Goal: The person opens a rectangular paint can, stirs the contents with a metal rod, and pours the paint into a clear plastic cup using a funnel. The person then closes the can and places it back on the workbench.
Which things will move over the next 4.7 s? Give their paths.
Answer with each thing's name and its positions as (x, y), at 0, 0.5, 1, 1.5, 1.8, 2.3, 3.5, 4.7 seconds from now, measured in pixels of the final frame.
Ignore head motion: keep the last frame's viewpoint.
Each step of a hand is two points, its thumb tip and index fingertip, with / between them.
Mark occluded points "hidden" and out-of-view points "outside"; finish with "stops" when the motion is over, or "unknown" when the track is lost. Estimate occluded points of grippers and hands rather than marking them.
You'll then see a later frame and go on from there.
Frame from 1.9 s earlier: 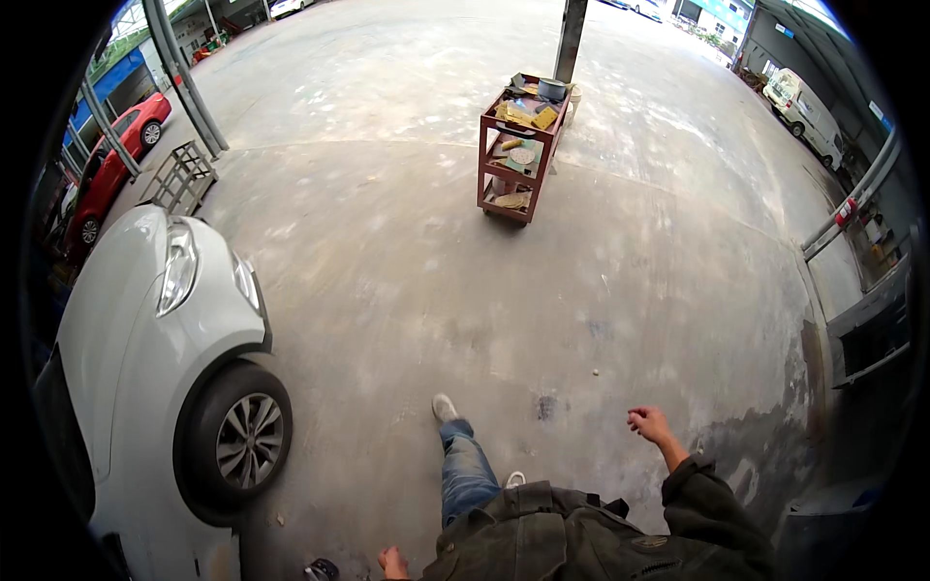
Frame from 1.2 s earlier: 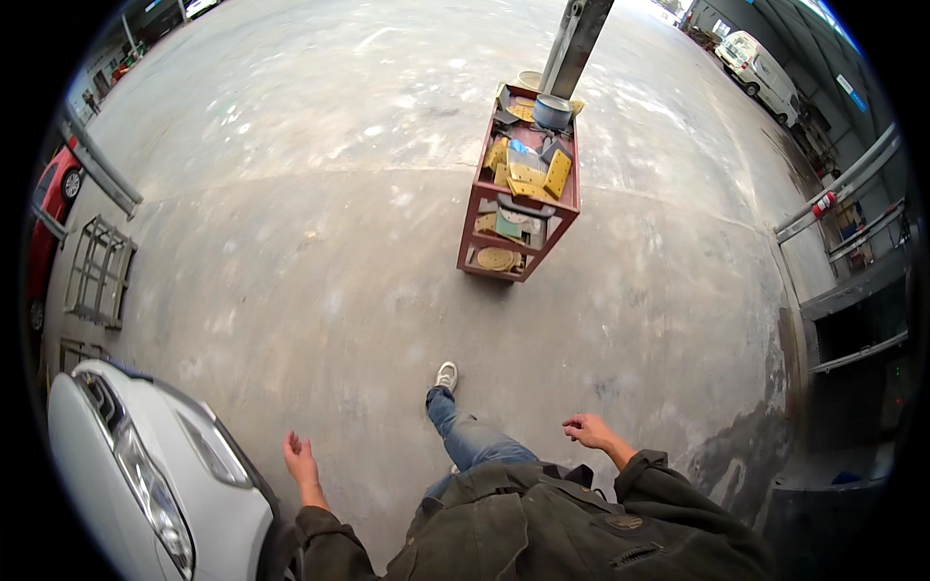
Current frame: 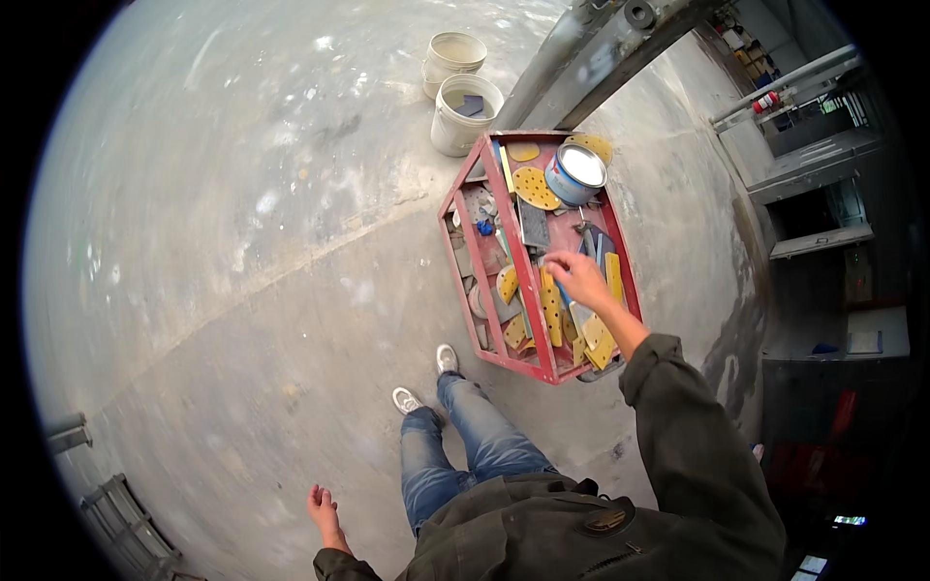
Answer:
thin flat metal blade: hidden hidden hidden hidden hidden hidden outside (739, 545)
left hand: (324, 491)/(315, 484) (331, 521)/(317, 515) (319, 463)/(307, 461) (352, 467)/(340, 467) (351, 463)/(339, 463) (389, 483)/(378, 484) outside (737, 542)/(734, 542)
right hand: (551, 269)/(550, 262) (523, 218)/(531, 211) (522, 181)/(524, 182) (527, 164)/(530, 165) (525, 159)/(530, 160) (529, 146)/(535, 146) outside (739, 546)/(736, 547)

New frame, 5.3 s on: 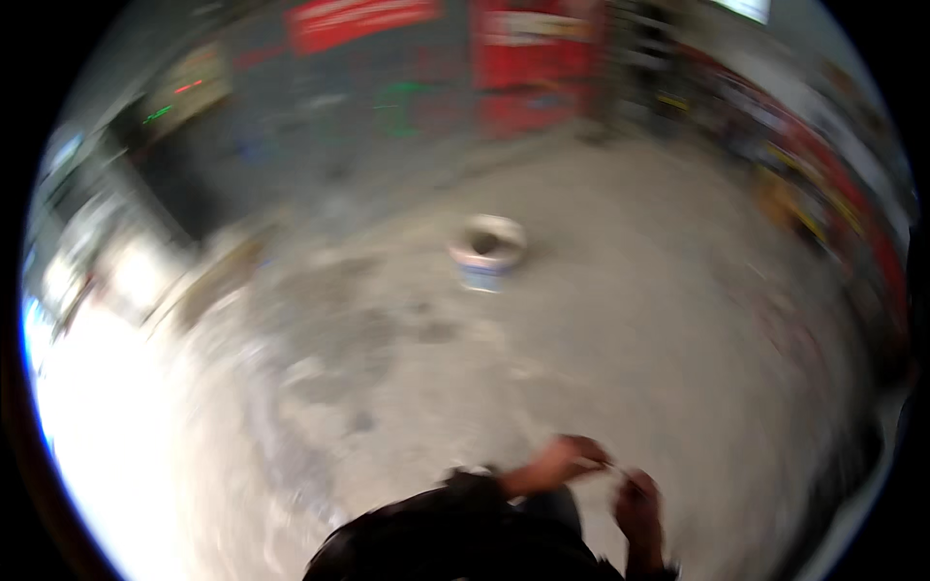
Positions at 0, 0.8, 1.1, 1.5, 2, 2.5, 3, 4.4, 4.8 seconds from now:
thin flat metal blade: (620, 471) (764, 222) (771, 194) (776, 168) (783, 150) (797, 169) (800, 146) (794, 127) (793, 127)
left hand: (601, 477)/(608, 464) (623, 177)/(616, 174) (683, 133)/(680, 127) (698, 133)/(695, 128) (717, 123)/(714, 118) (758, 125)/(757, 125) (757, 119)/(755, 119) (791, 126)/(791, 125) (791, 127)/(791, 126)
right hand: (615, 491)/(614, 491) (735, 181)/(737, 185) (760, 196)/(761, 201) (776, 166)/(775, 168) (783, 148)/(783, 151) (797, 168)/(798, 169) (801, 144)/(801, 146) (795, 128)/(795, 128) (793, 127)/(794, 127)

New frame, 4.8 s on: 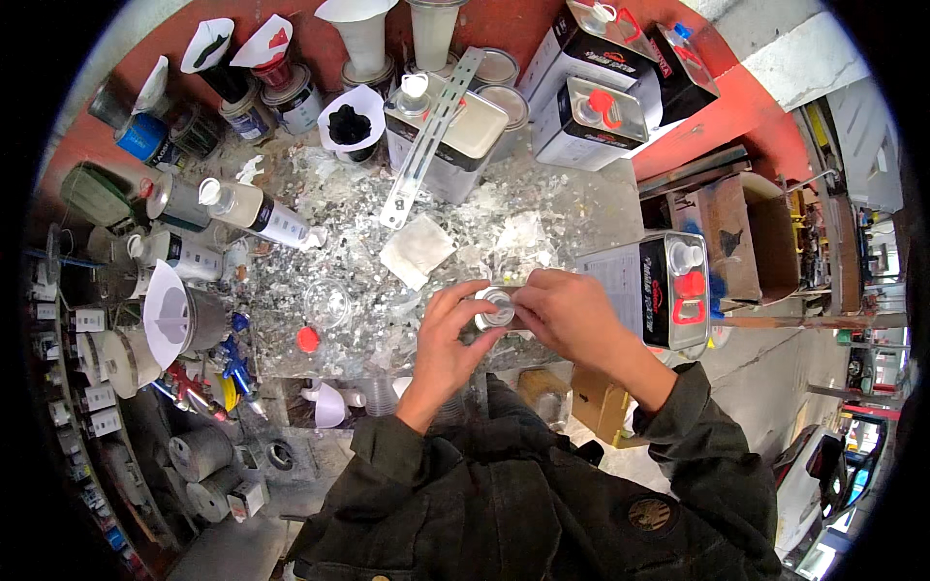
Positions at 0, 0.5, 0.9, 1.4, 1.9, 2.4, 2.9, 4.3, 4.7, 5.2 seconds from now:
small rectangular metal paint can: (501, 309) (511, 310) (517, 304) (517, 301) (513, 302) (511, 304) (516, 303) (519, 320) (523, 322) (530, 314)
left hand: (499, 335)/(492, 305) (502, 339)/(491, 282) (505, 334)/(493, 280) (504, 333)/(491, 279) (505, 332)/(492, 279) (502, 328)/(490, 282) (508, 329)/(494, 281) (513, 346)/(520, 298) (518, 349)/(522, 302) (526, 361)/(528, 321)
right hand: (523, 315)/(525, 308) (534, 322)/(531, 312) (537, 314)/(532, 306) (537, 308)/(536, 302) (535, 314)/(533, 308) (539, 311)/(527, 301) (533, 313)/(531, 294) (541, 316)/(538, 313) (540, 321)/(542, 318) (548, 336)/(550, 333)

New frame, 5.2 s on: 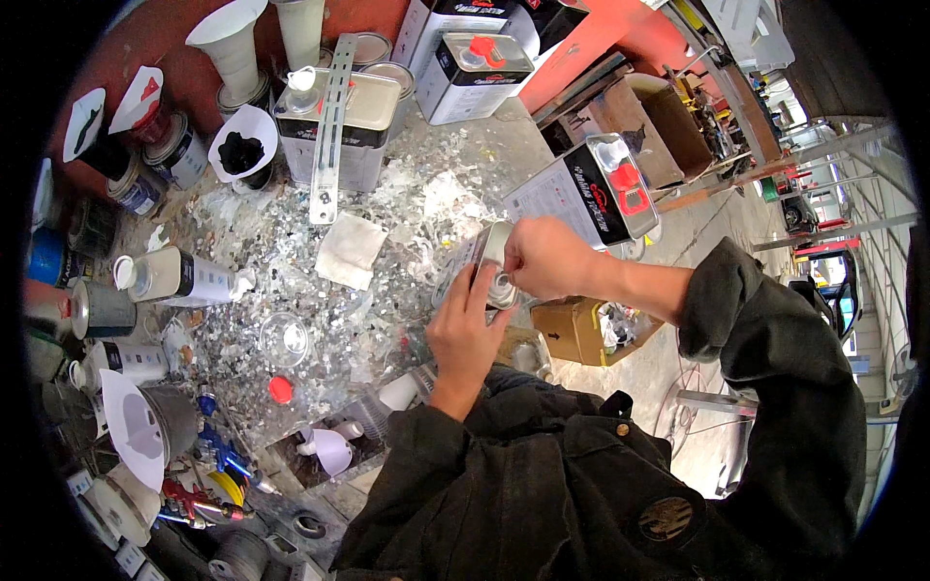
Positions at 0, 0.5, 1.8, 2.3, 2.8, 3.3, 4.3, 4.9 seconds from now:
small rectangular metal paint can: (485, 266) (483, 290) (511, 274) (511, 274) (512, 274) stops
left hand: (504, 310)/(492, 268) (505, 251)/(527, 247) (513, 301)/(510, 264) (513, 301)/(512, 264) (517, 301)/(518, 261) (513, 301)/(512, 260) (516, 306)/(521, 262) (517, 305)/(521, 263)
right hand: (516, 275)/(516, 272) (518, 284)/(520, 285) (538, 270)/(537, 269) (544, 270)/(532, 264) (541, 262)/(536, 262) (544, 267)/(539, 262) stops

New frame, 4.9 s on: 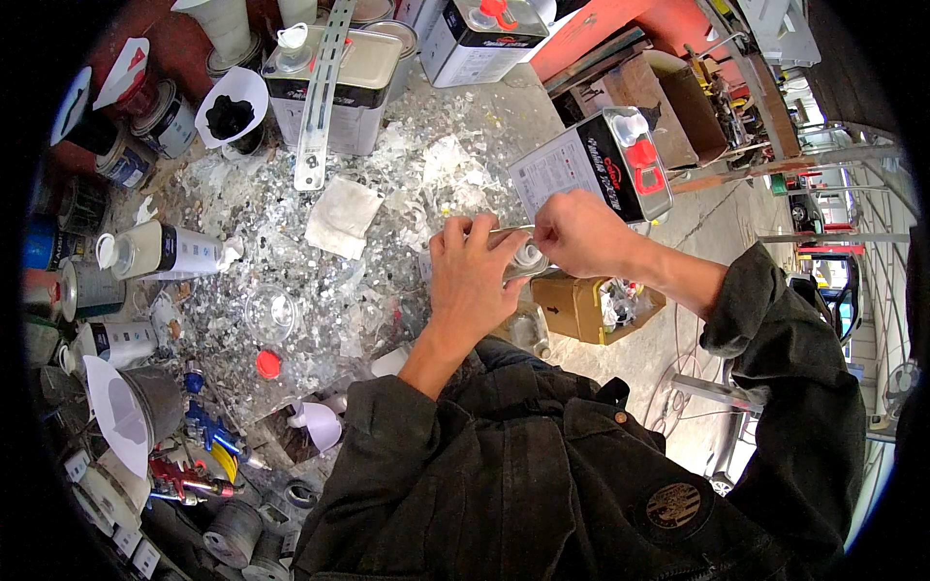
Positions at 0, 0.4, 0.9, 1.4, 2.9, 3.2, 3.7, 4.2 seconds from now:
left hand: (519, 281)/(525, 236) (517, 281)/(520, 237) (519, 283)/(513, 237) (514, 270)/(506, 262) (499, 270)/(498, 259) (504, 270)/(500, 258) (503, 273)/(505, 264) (522, 265)/(504, 269)
right hand: (550, 240)/(549, 239) (555, 250)/(554, 247) (576, 243)/(572, 234) (560, 252)/(551, 248) (571, 250)/(573, 242) (565, 261)/(572, 247) (562, 255)/(570, 243) (569, 250)/(575, 237)

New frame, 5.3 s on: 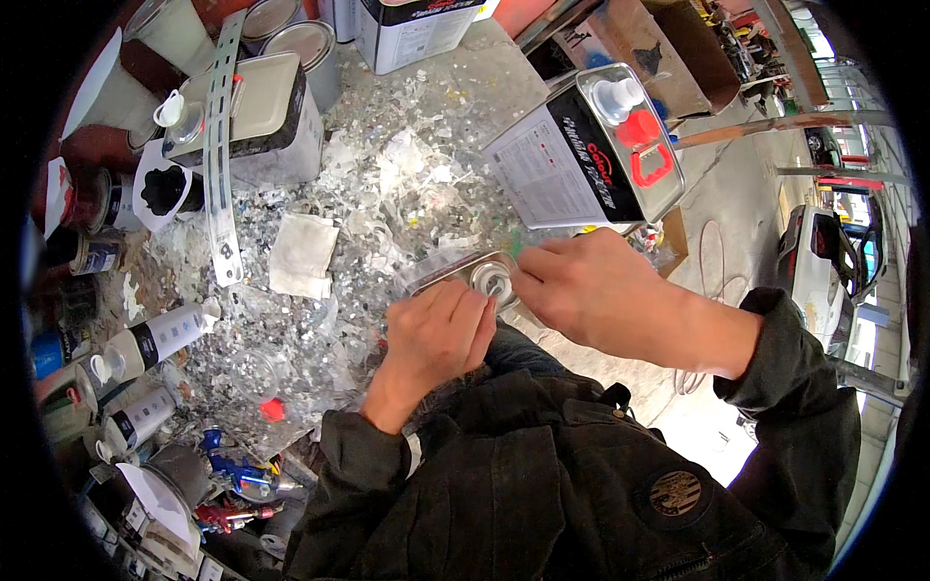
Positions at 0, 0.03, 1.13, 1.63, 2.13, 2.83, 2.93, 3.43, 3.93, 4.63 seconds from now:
small rectangular metal paint can: (471, 277) (471, 278) (471, 272) (469, 274) (442, 274) (474, 275) (481, 275) (491, 280) (474, 292) (491, 293)
left hand: (489, 302)/(473, 315) (489, 302)/(473, 315) (490, 304)/(478, 303) (492, 297)/(491, 290) (497, 298)/(487, 299) (498, 294)/(484, 302) (498, 293)/(483, 302) (495, 291)/(479, 303) (471, 320)/(449, 272) (483, 316)/(450, 288)
right hand: (544, 307)/(544, 294) (543, 307)/(544, 294) (534, 297)/(534, 293) (527, 285)/(522, 271) (523, 288)/(520, 275) (533, 269)/(534, 265) (534, 267)/(535, 264) (523, 277)/(533, 278) (520, 274)/(526, 257) (533, 266)/(537, 255)

